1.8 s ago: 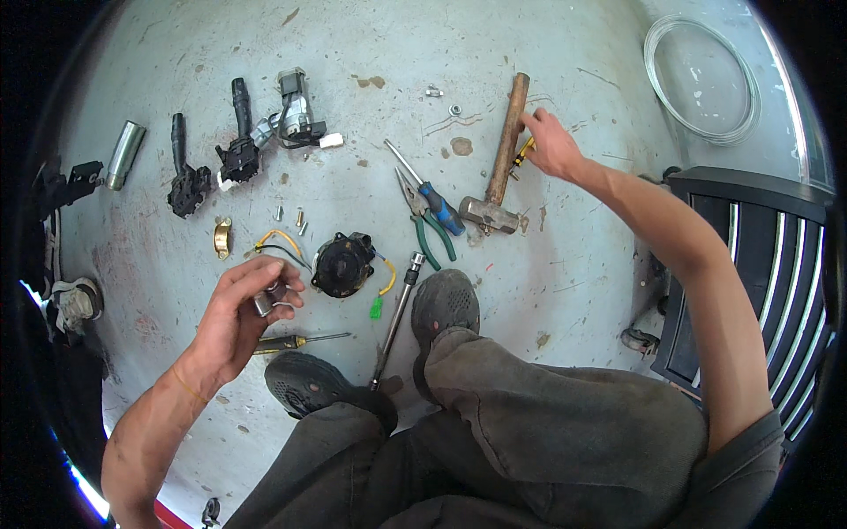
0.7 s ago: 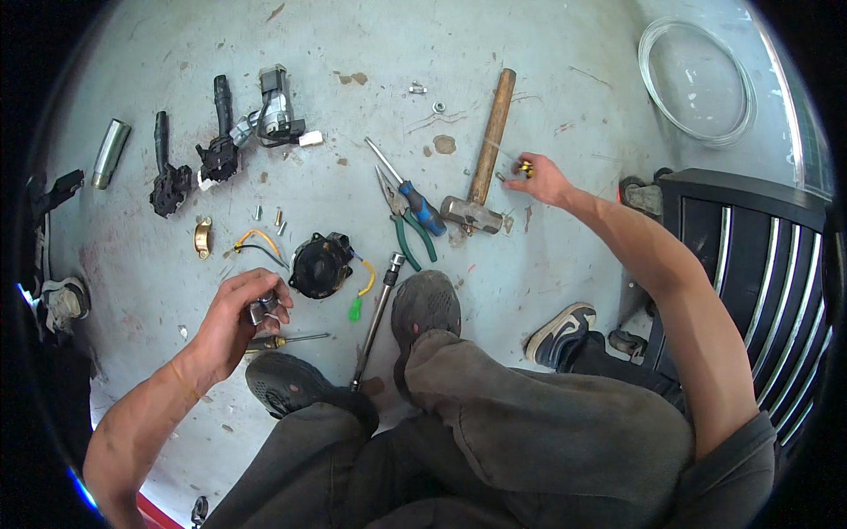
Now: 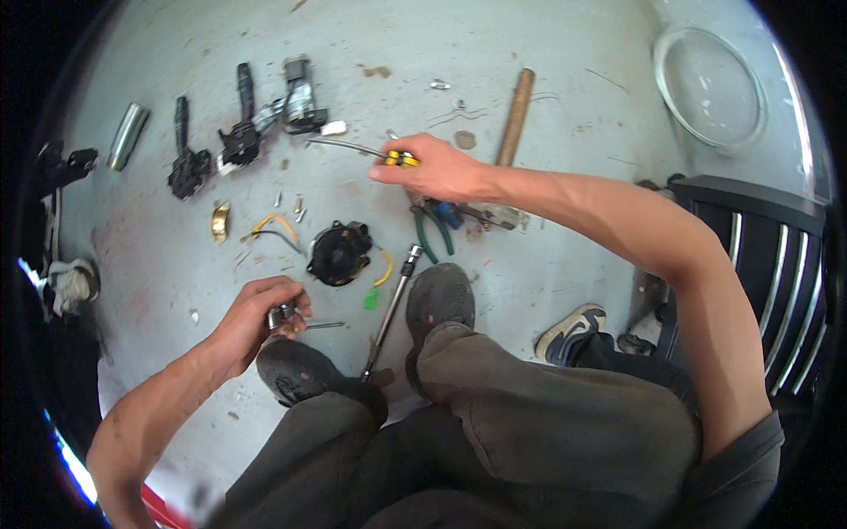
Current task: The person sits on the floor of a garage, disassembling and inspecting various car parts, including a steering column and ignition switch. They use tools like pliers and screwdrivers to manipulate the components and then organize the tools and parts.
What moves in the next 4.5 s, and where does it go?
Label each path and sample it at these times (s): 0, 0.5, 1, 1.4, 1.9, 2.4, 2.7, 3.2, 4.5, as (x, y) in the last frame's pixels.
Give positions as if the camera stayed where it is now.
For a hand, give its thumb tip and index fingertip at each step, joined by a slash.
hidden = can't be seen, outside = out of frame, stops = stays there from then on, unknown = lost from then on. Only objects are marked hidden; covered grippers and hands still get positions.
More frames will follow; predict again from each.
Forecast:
yellow-handled screwdriver: (394, 157) (486, 146) (444, 143) (345, 178) (408, 111) (451, 70) (421, 81) (315, 152) (370, 230)
small chrome sockets: (279, 315) (272, 307) (258, 284) (264, 280) (254, 283) (254, 289) hidden hidden hidden
brass bolt: hidden hidden hidden (313, 205) (303, 191) stops
left hand: (297, 283)/(303, 305) (287, 276)/(292, 297) (270, 254)/(275, 283) (278, 252)/(278, 269) (267, 255)/(274, 272) (271, 257)/(278, 277) (279, 259)/(287, 277) (280, 260)/(288, 279) (292, 288)/(294, 304)
right hand: (380, 174)/(391, 178) (482, 174)/(504, 159) (424, 175)/(434, 170) (332, 204)/(347, 202) (390, 121)/(402, 126) (440, 84)/(451, 79) (401, 100)/(408, 92) (323, 150)/(310, 142) (367, 261)/(363, 239)

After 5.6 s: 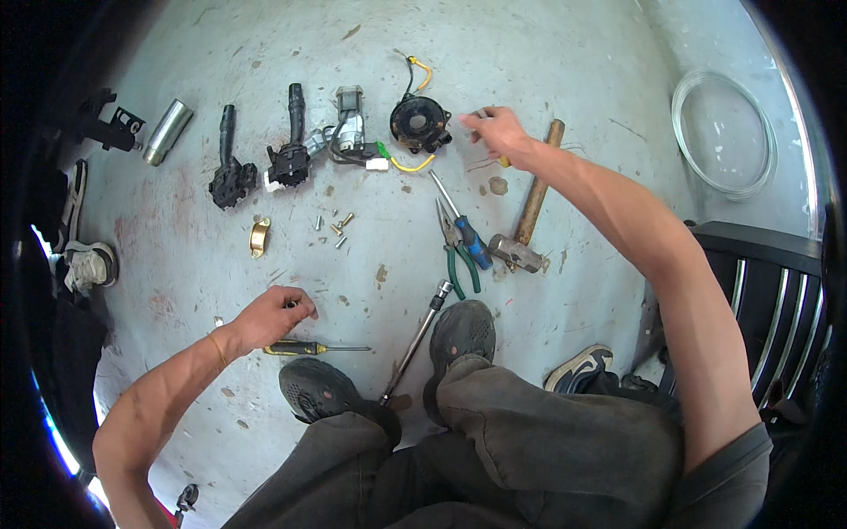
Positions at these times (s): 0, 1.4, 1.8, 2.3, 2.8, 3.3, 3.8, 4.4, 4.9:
yellow-handled screwdriver: (495, 143) (489, 135) (484, 153) (403, 160) (474, 173) (426, 229) (510, 152) (370, 273) (292, 269)
small chrome sockets: hidden hidden hidden hidden hidden (334, 244) (308, 279) (331, 276) (308, 282)
brass clamp bracket: (259, 235) (259, 235) (259, 235) (259, 235) (273, 234) (364, 229) (468, 153) (456, 145) (456, 145)
left hand: (312, 309)/(312, 322) (307, 305)/(308, 317) (304, 303)/(305, 316) (279, 271)/(263, 265) (281, 248)/(267, 238) (363, 249)/(348, 242) (336, 282)/(341, 296) (310, 194)/(370, 245) (319, 245)/(316, 267)
right hand: (465, 118)/(470, 128) (475, 149)/(483, 142) (462, 169)/(466, 161) (397, 170)/(399, 161) (454, 184)/(457, 179) (375, 214)/(379, 226) (471, 139)/(484, 150) (355, 229)/(360, 225) (407, 263)/(398, 250)

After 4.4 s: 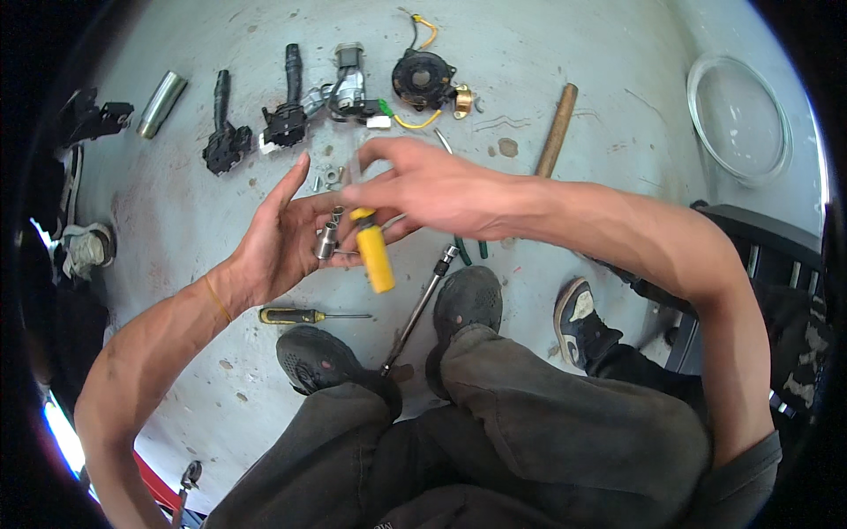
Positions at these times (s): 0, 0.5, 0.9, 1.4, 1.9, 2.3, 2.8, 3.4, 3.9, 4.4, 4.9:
yellow-handled screwdriver: (368, 235) (286, 233) (290, 296) (298, 311) (309, 317) (287, 292) (311, 247) (331, 253) (280, 256) hidden hidden
small chrome sockets: (327, 239) (303, 246) hidden hidden hidden hidden hidden hidden hidden hidden hidden
gray and yellow screwdriver: (304, 316) (304, 316) (304, 316) (304, 316) (314, 316) (308, 295) (351, 249) (330, 243) (316, 240) (309, 308) (314, 305)
blue-handled screwdriver: (474, 194) (474, 194) (474, 194) (474, 194) (478, 202) (453, 205) (473, 196) (335, 196) (257, 256) (257, 314) (265, 306)
green-handled pliers: (470, 247) (470, 247) (470, 247) (470, 247) (470, 247) (462, 217) (468, 219) (337, 226) (286, 230) (285, 282) (292, 275)
chrome socket extension bar: (420, 309) (420, 309) (414, 317) (419, 285) (419, 285) (419, 285) (419, 285) (419, 285) (419, 285) (411, 294) (523, 189)
left hand: (304, 151)/(369, 206) (314, 206)/(312, 230) (293, 312)/(282, 296) (292, 330)/(283, 309) (303, 327)/(291, 312) (301, 306)/(296, 299) (348, 238)/(365, 232) (305, 150)/(368, 182) (286, 165)/(304, 209) (287, 248)/(297, 285) (300, 252)/(304, 279)
right hand: (351, 187)/(358, 183) (409, 225)/(400, 212) (454, 258)/(439, 255) (450, 184)/(457, 163) (472, 216)/(481, 198) (459, 241)/(470, 200) (455, 214)/(460, 211) (337, 244)/(355, 171) (433, 217)/(419, 200) (451, 261)/(441, 252) (565, 176)/(572, 171)

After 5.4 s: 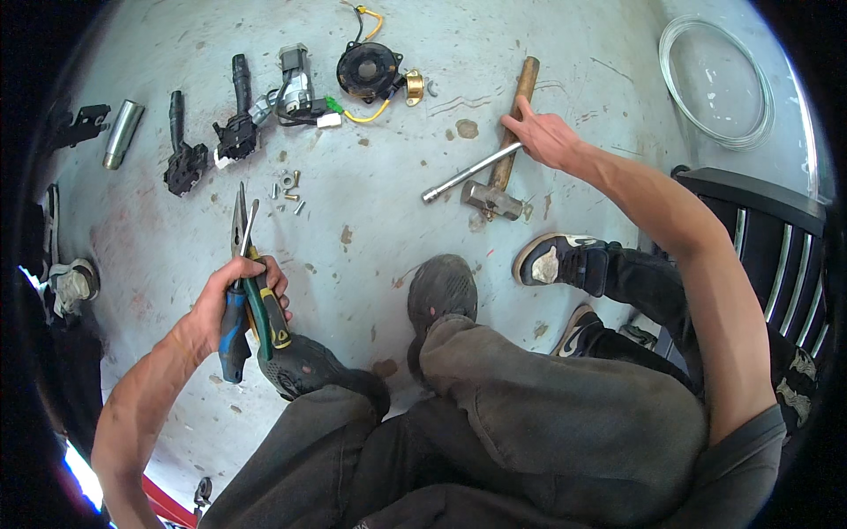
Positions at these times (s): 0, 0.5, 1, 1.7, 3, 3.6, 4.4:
gray and yellow screwdriver: (271, 307) (305, 307) (347, 339) hidden hidden hidden hidden
blue-handled screwdriver: (234, 315) (269, 289) (292, 357) hidden hidden hidden hidden
green-handled pliers: (250, 280) (294, 272) (315, 324) hidden hidden hidden hidden
chrome socket extension bar: (482, 165) (482, 173) (492, 244) (580, 420) hidden hidden hidden
wooden-handled hammer: (510, 148) (505, 143) (549, 242) (695, 516) hidden hidden hidden
left hand: (259, 264)/(267, 285) (317, 276)/(317, 286) (339, 303)/(343, 324) unknown
right hand: (530, 137)/(512, 122) (525, 135)/(510, 122) (557, 261)/(557, 242) (634, 507)/(655, 432) unknown

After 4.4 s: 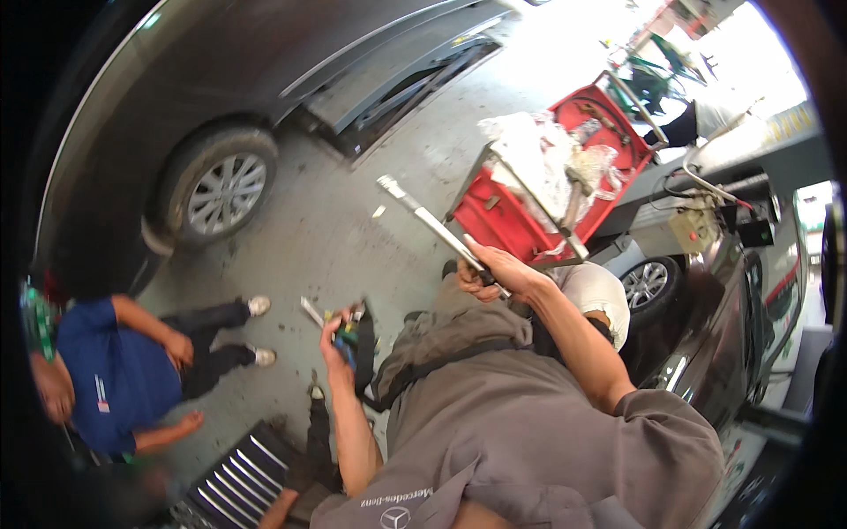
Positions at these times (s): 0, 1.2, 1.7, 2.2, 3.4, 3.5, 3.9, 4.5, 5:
gray and yellow screwdriver: hidden (328, 432) (272, 451) (289, 451) (316, 445) (317, 454) (329, 448) stops
blue-handled screwdriver: (344, 346) (337, 455) (288, 470) (309, 464) (334, 463) (334, 469) (346, 463) stops
green-handled pliers: (352, 339) (325, 446) (279, 460) (298, 455) (319, 465) (318, 473) (329, 466) stops
chrome socket extension bar: (442, 231) (328, 396) (289, 419) (303, 426) (294, 420) (294, 424) (307, 419) stops
black and chrome socket adapter: hidden hidden hidden hidden hidden (310, 327) (279, 349) (265, 356) (271, 354)
left hand: (335, 323)/(345, 323) (309, 452)/(316, 436) (265, 469)/(284, 448) (286, 469)/(296, 449) (305, 479)/(311, 464) (304, 485)/(309, 472) (316, 481)/(319, 466) (311, 473)/(315, 459) (316, 472)/(319, 456)
right hand: (470, 236)/(475, 279) (337, 370)/(346, 355) (322, 377)/(322, 369) (325, 376)/(326, 361) (313, 342)/(330, 347) (288, 331)/(306, 348) (259, 340)/(272, 369) (245, 347)/(257, 374) (252, 347)/(268, 373)

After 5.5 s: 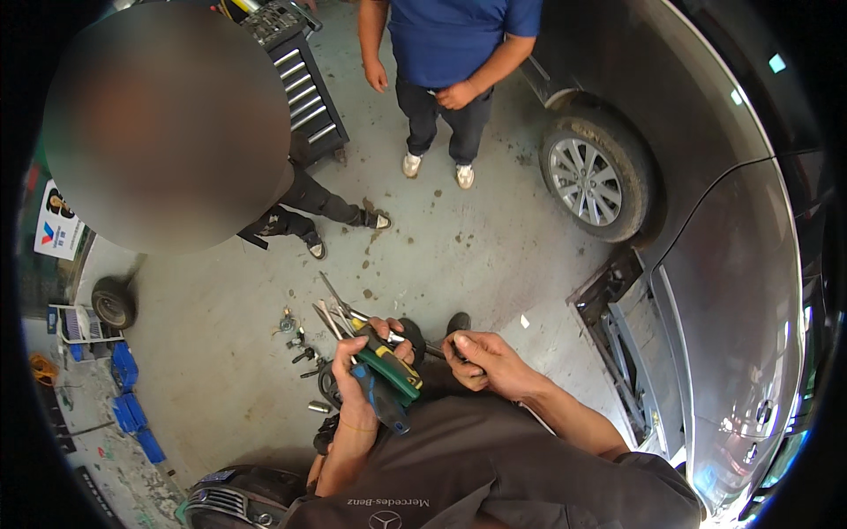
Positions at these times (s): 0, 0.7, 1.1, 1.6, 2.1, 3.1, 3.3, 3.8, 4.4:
blue-handled screwdriver: (375, 391) (343, 378) (348, 361) (343, 352) (335, 344) (360, 360) (363, 360) (368, 360) (371, 363)
green-handled pliers: (375, 362) (342, 353) (344, 335) (337, 325) (330, 316) (359, 333) (362, 333) stops
left hand: (356, 340)/(382, 336) (325, 332)/(351, 316) (326, 319)/(347, 300) (318, 309)/(340, 291) (311, 290)/(330, 274) (347, 308)/(364, 306) (349, 307)/(367, 306) (354, 307)/(369, 305) (356, 313)/(369, 312)
right hand: (459, 334)/(449, 361) (358, 329)/(359, 328) (346, 310)/(352, 311) (349, 296)/(348, 295) (329, 291)/(334, 279) (339, 286)/(360, 304) (343, 289)/(366, 306) (353, 292)/(376, 309) (354, 292)/(375, 310)

